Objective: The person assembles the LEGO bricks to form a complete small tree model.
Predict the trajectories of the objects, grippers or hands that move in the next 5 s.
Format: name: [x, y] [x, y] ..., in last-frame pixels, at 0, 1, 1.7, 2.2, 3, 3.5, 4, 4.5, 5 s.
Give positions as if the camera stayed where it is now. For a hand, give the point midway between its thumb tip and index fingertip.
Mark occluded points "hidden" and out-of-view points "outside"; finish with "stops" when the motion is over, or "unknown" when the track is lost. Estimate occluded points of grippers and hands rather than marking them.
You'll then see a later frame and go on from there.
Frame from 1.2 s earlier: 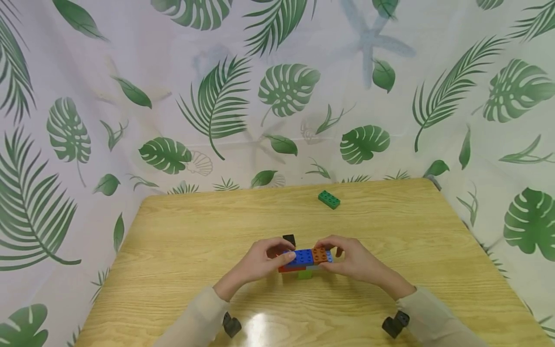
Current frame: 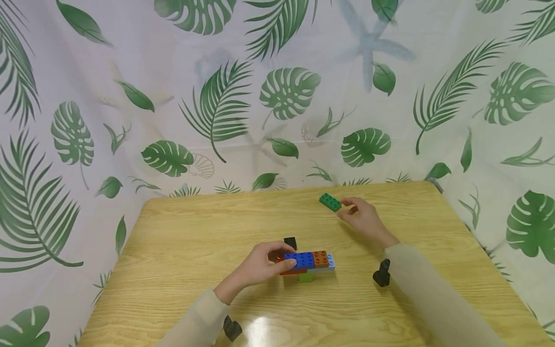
dark green rectangular LEGO brick: [330, 202] [330, 203] [319, 205] [315, 227] [307, 253] stops
right hand: [343, 205] [341, 203] [332, 205] [329, 224] [322, 247] stops

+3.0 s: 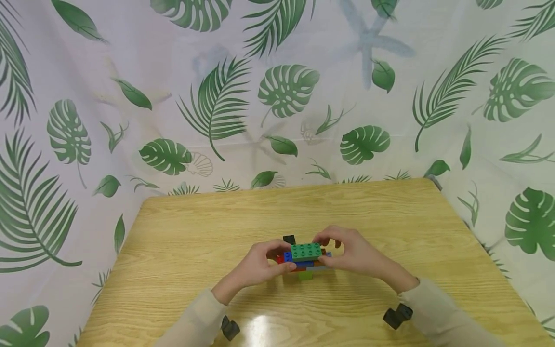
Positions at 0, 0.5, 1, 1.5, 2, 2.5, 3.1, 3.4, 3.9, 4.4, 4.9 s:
left hand: [301, 251] [302, 251] [302, 251] [305, 249] [307, 247] [308, 247] [306, 246] [293, 229] [293, 231] stops

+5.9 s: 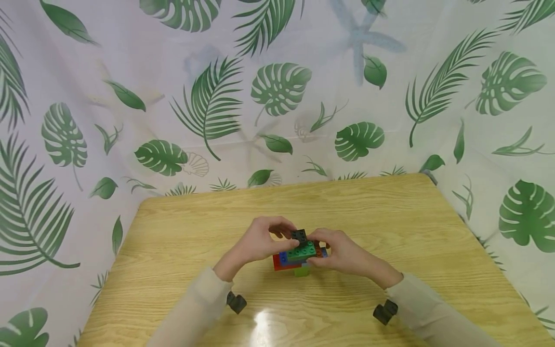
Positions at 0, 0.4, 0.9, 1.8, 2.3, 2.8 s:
multicolored LEGO tree assembly: [301, 263] [302, 264] [301, 264] [301, 262] [296, 254] [289, 232]
dark green rectangular LEGO brick: [302, 253] [303, 253] [304, 251] [302, 251] [295, 241] [287, 216]
small black LEGO brick: [299, 237] [299, 244] [299, 245] [299, 246] [293, 234] [285, 208]
left hand: [304, 233] [304, 238] [306, 240] [307, 242] [298, 232] [290, 211]
right hand: [311, 246] [311, 246] [311, 246] [311, 246] [306, 234] [305, 218]

